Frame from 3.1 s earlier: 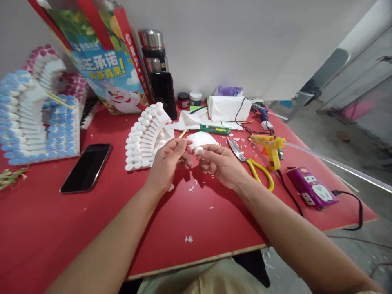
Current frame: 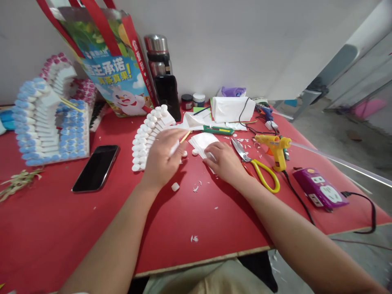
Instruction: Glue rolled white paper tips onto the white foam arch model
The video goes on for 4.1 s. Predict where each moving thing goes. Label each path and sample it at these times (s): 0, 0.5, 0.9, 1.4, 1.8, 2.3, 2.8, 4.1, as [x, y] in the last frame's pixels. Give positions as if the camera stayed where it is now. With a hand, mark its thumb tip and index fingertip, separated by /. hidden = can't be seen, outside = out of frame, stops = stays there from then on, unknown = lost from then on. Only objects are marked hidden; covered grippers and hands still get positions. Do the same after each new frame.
stack of white tissue sheets: [203, 143] [203, 143] [202, 144] [203, 145] [207, 145] [229, 131] [189, 151] [206, 162]
left hand: [185, 146]/[193, 135] [185, 155]/[193, 153] [187, 156]/[194, 159] [184, 156]/[191, 157] [184, 156]/[192, 157] [182, 155]/[189, 156] [174, 154]/[181, 157] [201, 225]/[204, 195]
right hand: [205, 159]/[204, 154] [205, 159]/[204, 155] [204, 158]/[204, 155] [208, 159]/[208, 149] [220, 157]/[215, 145] [238, 139]/[238, 134] [204, 155]/[192, 158] [228, 159]/[214, 162]

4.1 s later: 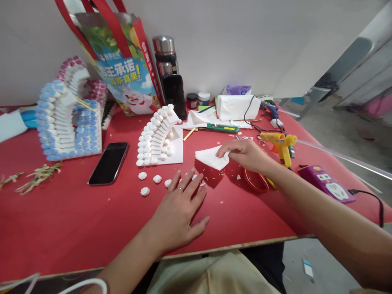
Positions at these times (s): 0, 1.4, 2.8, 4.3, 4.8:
stack of white tissue sheets: [212, 158] [174, 174] [211, 142] [260, 247] [325, 251]
bunch of rolled white paper tips: [154, 181] [143, 176] hidden [150, 183] [150, 183]
left hand: [208, 217]/[210, 189] [167, 188]/[173, 181] [181, 196]/[177, 168] [186, 187]/[192, 178] [197, 193]/[207, 181]
right hand: [233, 155]/[219, 158] [196, 168]/[185, 176] [228, 143]/[218, 144] [278, 234]/[267, 250] [339, 259]/[345, 265]

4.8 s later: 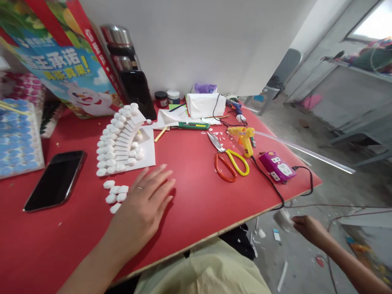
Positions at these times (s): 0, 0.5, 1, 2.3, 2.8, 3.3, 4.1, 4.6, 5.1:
stack of white tissue sheets: [284, 220] [248, 250] [196, 168] [190, 161] [189, 162] [188, 170] [184, 162] [174, 156] [172, 156]
scissors with red and yellow handles: [227, 157] [227, 157] [227, 157] [227, 157] [227, 157] [217, 150] [225, 167] [214, 162] [197, 170]
left hand: [169, 196]/[179, 181] [204, 205]/[218, 194] [198, 164]/[196, 158] [190, 157]/[189, 155] [187, 159]/[188, 157] [181, 164]/[164, 141] [183, 162]/[174, 147] [171, 156]/[161, 141] [170, 156]/[161, 142]
right hand: [293, 223]/[296, 227] [245, 259]/[244, 264] [224, 177]/[219, 160] [238, 237]/[236, 239] [229, 248]/[222, 241] [215, 149]/[216, 148] [229, 173]/[227, 161] [220, 171]/[217, 155] [199, 144]/[208, 130]

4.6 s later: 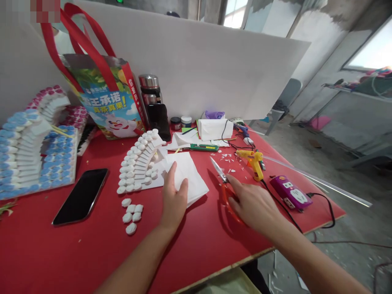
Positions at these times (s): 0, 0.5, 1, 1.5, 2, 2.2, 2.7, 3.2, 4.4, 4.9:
scissors with red and yellow handles: [225, 185] [208, 193] stops
left hand: [185, 177]/[176, 163] [184, 178]/[176, 163] [185, 177]/[177, 163] [186, 178]/[179, 163] [186, 178]/[181, 163] [188, 179]/[184, 164] stops
right hand: [232, 195]/[228, 177] [211, 166]/[218, 153] [207, 163]/[210, 155] [209, 164]/[218, 155] [210, 163]/[212, 155] [211, 175]/[209, 164] [228, 212]/[219, 194] unknown

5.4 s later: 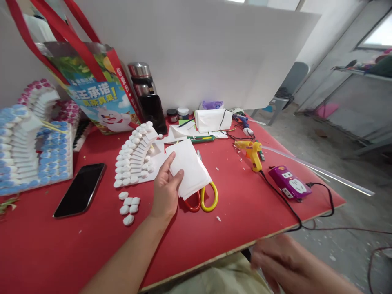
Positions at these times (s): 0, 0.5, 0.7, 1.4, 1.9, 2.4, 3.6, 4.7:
stack of white tissue sheets: [189, 168] [191, 175] [190, 169] [200, 155] stops
scissors with red and yellow handles: [203, 191] [204, 188] [227, 178] [223, 160] [216, 163] [223, 166] stops
bunch of rolled white paper tips: [129, 207] [129, 207] [129, 207] [129, 207] [129, 209] [142, 210] [195, 197] [195, 197]
rolled white paper tip: [160, 136] [160, 136] hidden hidden hidden hidden [161, 137] [181, 172]
left hand: [185, 169]/[174, 153] [182, 174]/[181, 158] [188, 172]/[185, 157] [214, 160]/[198, 150] [139, 213]/[125, 188] [154, 218]/[156, 198] [142, 165]/[120, 150] [146, 170]/[119, 143]

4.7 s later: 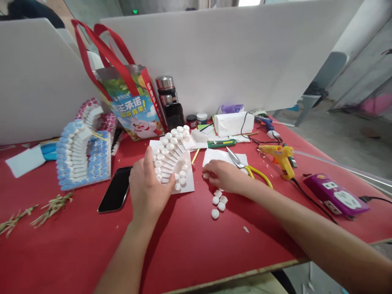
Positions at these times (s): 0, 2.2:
white foam arch model: [171, 158] [163, 173]
left hand: [172, 172]/[150, 147] [164, 185]/[141, 163]
right hand: [209, 176]/[206, 178] [207, 187]/[205, 188]

